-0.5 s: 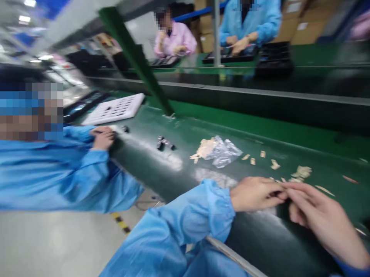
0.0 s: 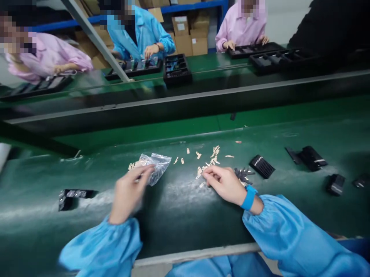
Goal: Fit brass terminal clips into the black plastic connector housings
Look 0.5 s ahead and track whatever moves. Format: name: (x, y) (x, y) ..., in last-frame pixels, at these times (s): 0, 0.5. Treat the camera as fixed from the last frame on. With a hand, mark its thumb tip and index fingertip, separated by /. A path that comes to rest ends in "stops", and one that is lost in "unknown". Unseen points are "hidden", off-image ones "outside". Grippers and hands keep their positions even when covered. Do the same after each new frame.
black plastic connector housing: (144, 187) (83, 195)
left hand: (150, 171)/(152, 168) (97, 195)/(100, 185)

